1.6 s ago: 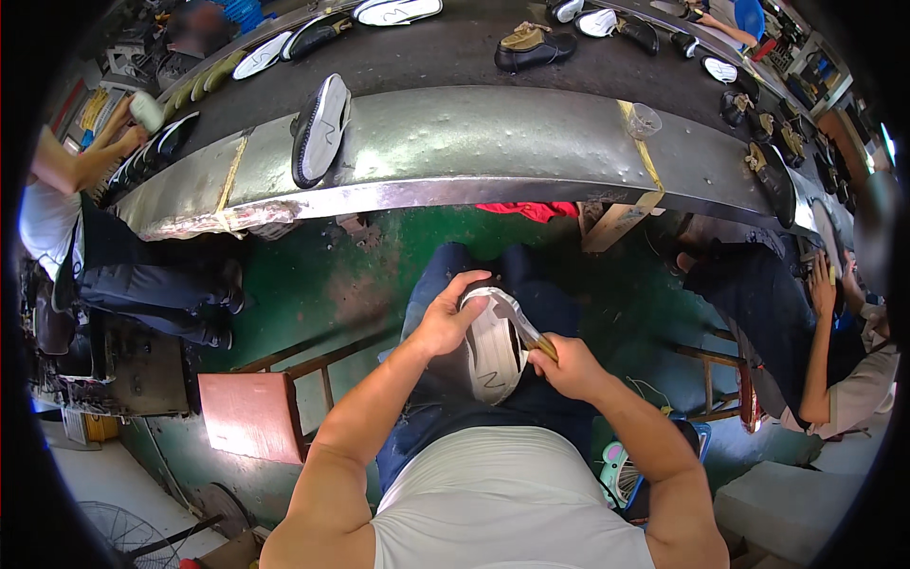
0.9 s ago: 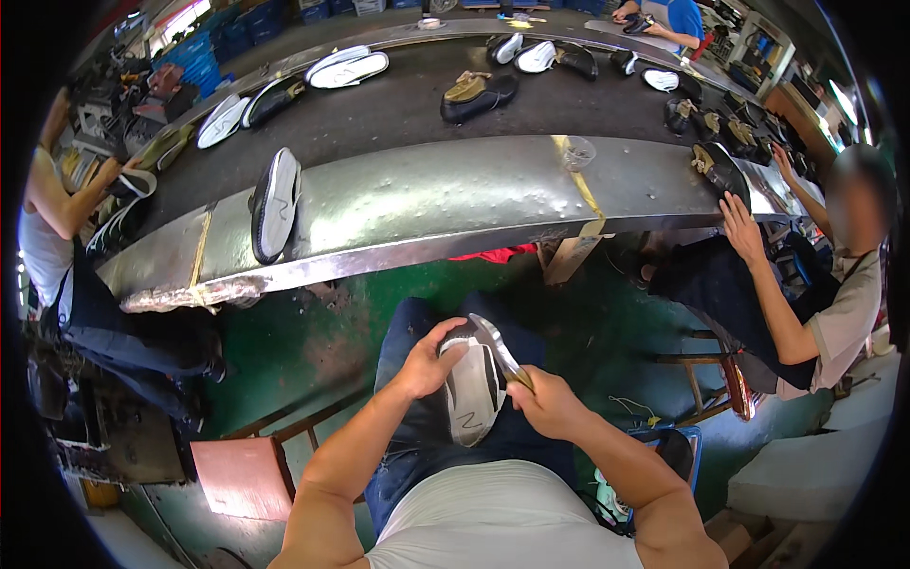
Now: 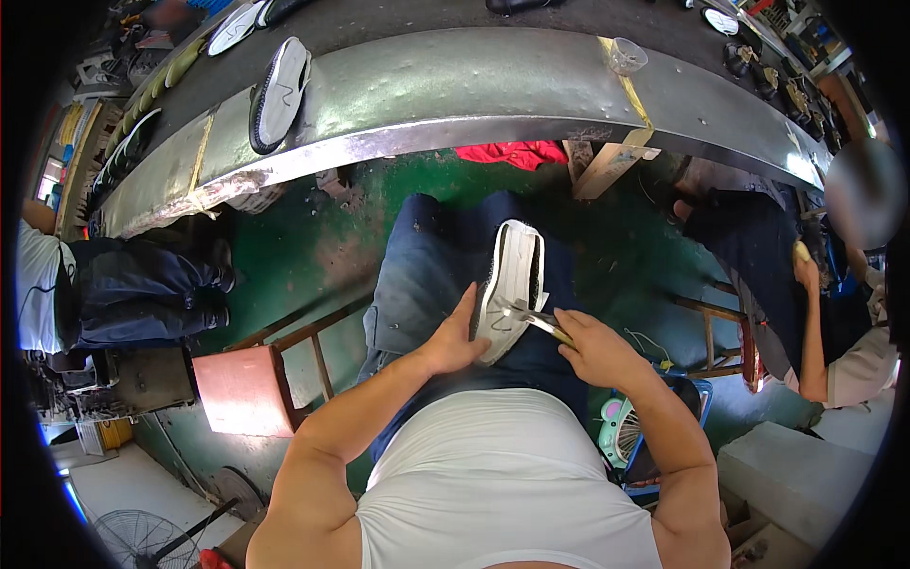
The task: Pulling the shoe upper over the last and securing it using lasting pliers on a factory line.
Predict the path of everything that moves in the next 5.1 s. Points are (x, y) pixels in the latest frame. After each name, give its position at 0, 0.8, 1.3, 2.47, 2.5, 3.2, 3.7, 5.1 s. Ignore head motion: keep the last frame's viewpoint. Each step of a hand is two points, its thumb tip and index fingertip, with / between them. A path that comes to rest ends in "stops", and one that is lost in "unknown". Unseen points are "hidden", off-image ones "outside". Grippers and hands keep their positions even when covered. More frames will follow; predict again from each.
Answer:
metal lasting pliers: (540, 321) (531, 286) (534, 277) (531, 312) (532, 313) (530, 301) (536, 302) (551, 307)
black shoe on last, white insole marked 2: (509, 292) (508, 277) (508, 277) (509, 297) (510, 297) (505, 290) (505, 292) (485, 289)
left hand: (485, 343)/(469, 286) (489, 292)/(481, 261) (496, 307)/(506, 270) (487, 307)/(479, 310) (490, 307)/(483, 308) (499, 290)/(483, 262) (499, 297)/(506, 260) (467, 317)/(458, 278)
right hand: (561, 345)/(559, 314) (550, 315)/(553, 290) (537, 292)/(548, 292) (557, 351)/(554, 319) (557, 349)/(552, 318) (548, 324)/(549, 299) (538, 335)/(529, 334) (555, 327)/(555, 339)

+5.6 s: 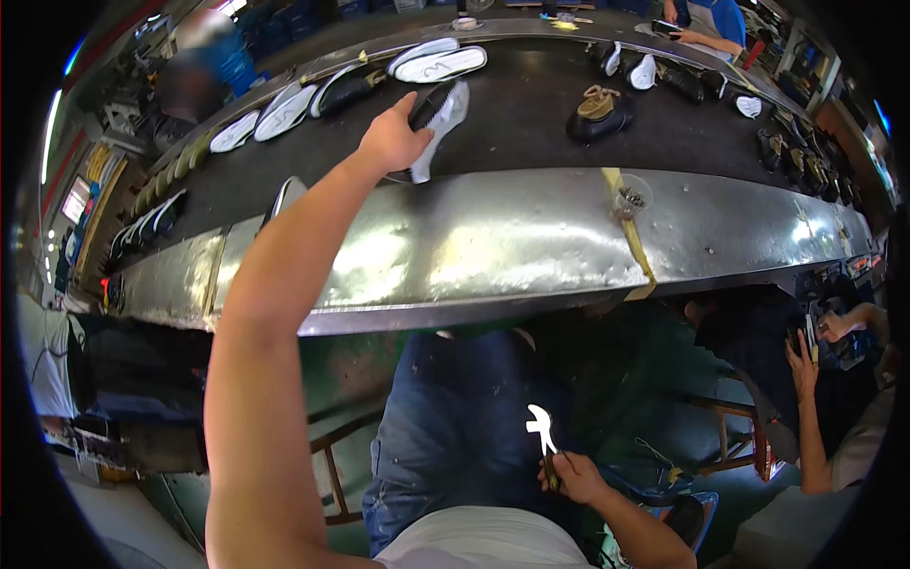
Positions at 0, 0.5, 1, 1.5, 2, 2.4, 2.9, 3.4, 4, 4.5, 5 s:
metal lasting pliers: (546, 442) (547, 441) (542, 448) (508, 460) (499, 463) (501, 456) (510, 437) (510, 449) (524, 420) (553, 417) (517, 461)
black shoe on last, white insole marked 2: (435, 125) (431, 148) stops
black shoe on last, white insole marked 2: (286, 198) (276, 255) (445, 431) (475, 446) (476, 444) (481, 442) (482, 443) (484, 446) (497, 437) (510, 430) (512, 432)
left hand: (425, 136)/(413, 91) (288, 195)/(273, 189) (429, 417)/(416, 366) (455, 428)/(454, 391) (458, 429)/(458, 389) (462, 426)/(462, 387) (464, 415)/(467, 387) (473, 423)/(476, 394) (494, 416)/(496, 387) (479, 464)/(486, 416) (482, 446)/(487, 421)
right hand: (556, 455)/(541, 465) (557, 451)/(540, 463) (539, 479)/(540, 475) (508, 497)/(501, 484) (517, 484)/(494, 487) (516, 478)/(500, 479) (513, 468)/(513, 463) (531, 479)/(535, 469) (524, 453)/(535, 449) (539, 457)/(555, 440) (546, 484)/(549, 467)

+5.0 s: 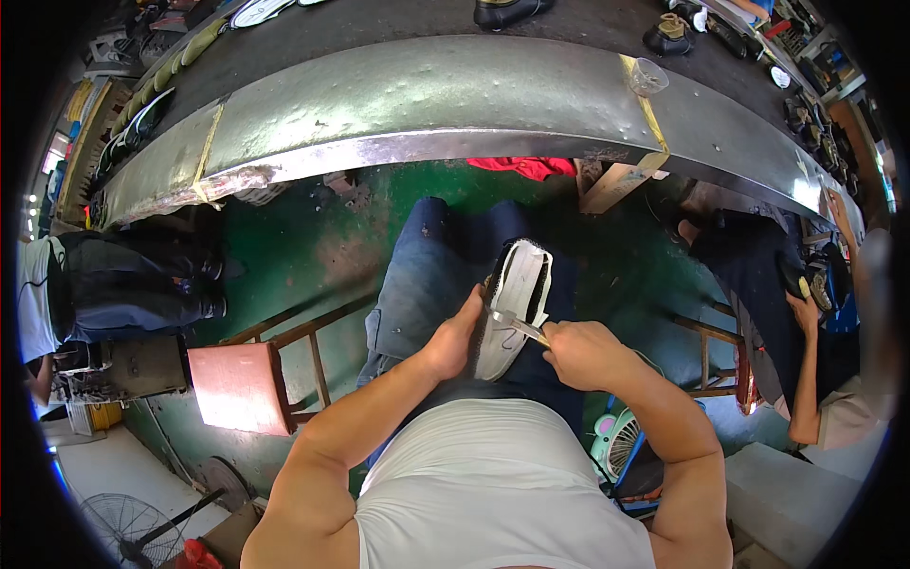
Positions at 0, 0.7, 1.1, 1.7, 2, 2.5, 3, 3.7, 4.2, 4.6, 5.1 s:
metal lasting pliers: (522, 327) (544, 297) (528, 280) (574, 311) (582, 306) (545, 325) (524, 312) (566, 324) (565, 299) (532, 345) (550, 360)
black shoe on last, white insole marked 2: (510, 307) (505, 299) (506, 300) (501, 272) (502, 273) (511, 314) (500, 318) (511, 311) (508, 313) (509, 313) (522, 316)
left hand: (488, 305)/(490, 286) (494, 302)/(499, 268) (488, 312)/(479, 273) (464, 301)/(457, 243) (520, 221)/(510, 201) (486, 289)/(500, 291) (477, 288)/(493, 294) (520, 284)/(509, 280) (525, 293)/(502, 284) (530, 292)/(506, 284) (512, 338)/(493, 288)
right hand: (552, 355)/(555, 337) (555, 321)/(558, 313) (536, 303)/(547, 302) (562, 343)/(559, 337) (567, 339)/(564, 334) (561, 353)/(564, 323) (540, 339)/(549, 337) (578, 351)/(565, 350) (576, 325)/(585, 334) (550, 369)/(553, 347) (570, 373)/(570, 383)

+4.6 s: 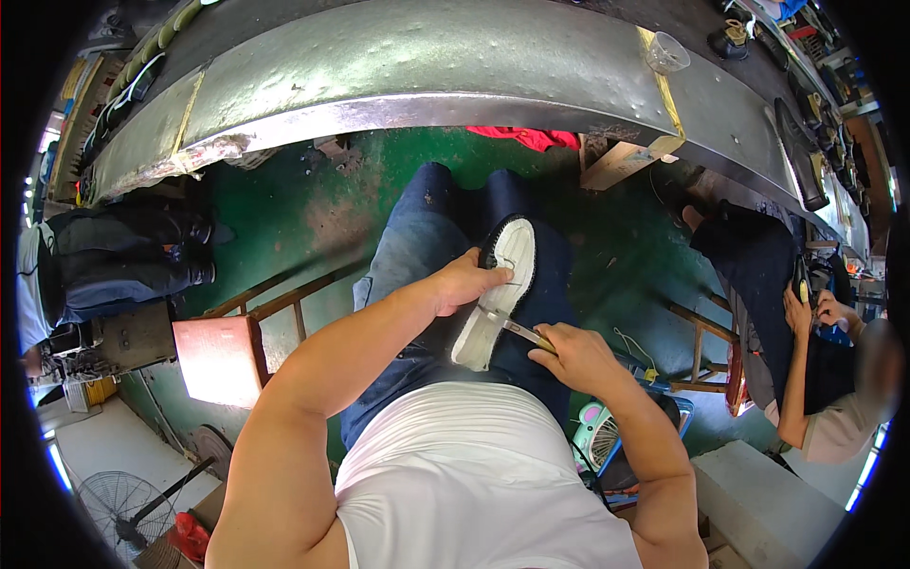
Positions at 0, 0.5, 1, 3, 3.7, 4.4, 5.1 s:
metal lasting pliers: (518, 330) (535, 348) (524, 314) hidden (539, 301) (548, 302) (499, 289)
black shoe on last, white insole marked 2: (495, 293) (509, 297) (500, 294) outside stops
black shoe on last, white insole marked 5: hidden hidden hidden outside (296, 77) (339, 118) (460, 294)
black shoe on last, white insole marked 5: hidden hidden hidden outside (259, 51) (258, 61) (258, 61)
left hand: (518, 273)/(494, 261) (497, 320)/(479, 264) (484, 346)/(462, 279) outside (248, 104)/(236, 105) (376, 57)/(370, 28) (456, 244)/(460, 209)
right hand: (534, 358)/(540, 333) (556, 364)/(555, 372) (539, 340)/(548, 343) (639, 291)/(626, 289) (560, 309)/(536, 329) (549, 318)/(536, 325) (508, 331)/(494, 324)

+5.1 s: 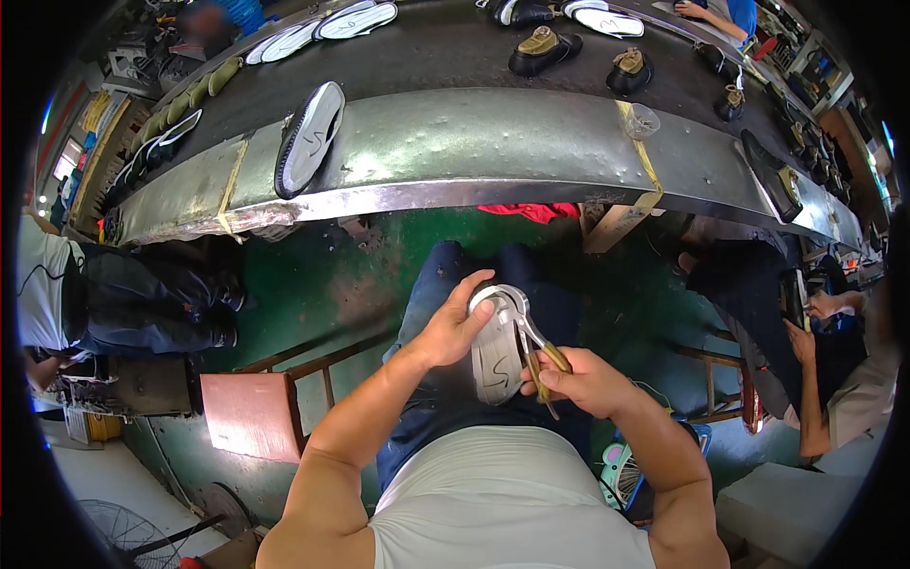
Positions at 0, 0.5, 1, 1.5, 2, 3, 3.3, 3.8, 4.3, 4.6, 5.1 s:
metal lasting pliers: (530, 337) (515, 327) (524, 302) (551, 319) (581, 337) (605, 357) (575, 375) (533, 361) (535, 355) (543, 347) (556, 340)
black shoe on last, white insole marked 5: (496, 346) (485, 340) (500, 340) (512, 335) (502, 320) (490, 325) (522, 336) (519, 338) (524, 327) stops
left hand: (492, 304)/(492, 275) (470, 306)/(481, 277) (491, 301)/(494, 273) (492, 349)/(492, 299) (495, 321)/(496, 309) (467, 328)/(489, 327) (516, 367)/(486, 318) (495, 337)/(497, 329) (486, 324)/(486, 315) (494, 327)/(488, 311) (508, 346)/(515, 312)
right hand: (541, 370)/(527, 367) (527, 350)/(530, 338) (540, 337)/(543, 335) (537, 359)/(553, 337) (582, 359)/(578, 360) (614, 386)/(602, 382) (593, 401)/(593, 382) (568, 389)/(567, 372) (569, 378)/(559, 349) (578, 371)/(570, 338) (574, 358)/(573, 346)

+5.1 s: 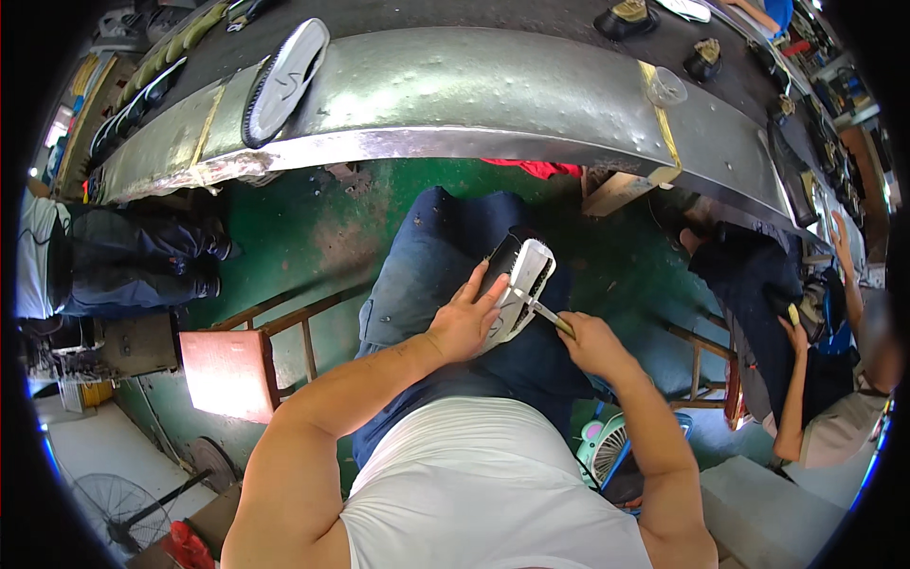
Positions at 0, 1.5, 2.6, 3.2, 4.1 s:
metal lasting pliers: (545, 312) (579, 322) (508, 320) (550, 327) (527, 360)
black shoe on last, white insole marked 5: (515, 290) (486, 287) (494, 302) (501, 308) (502, 308)
left hand: (492, 312)/(502, 276) (484, 304)/(497, 206) (480, 283)/(485, 271) (497, 292)/(509, 268) (509, 307)/(504, 275)
right hand: (562, 333)/(562, 319) (565, 350)/(563, 342) (505, 347)/(512, 336) (561, 350)/(550, 356) (548, 385)/(546, 362)

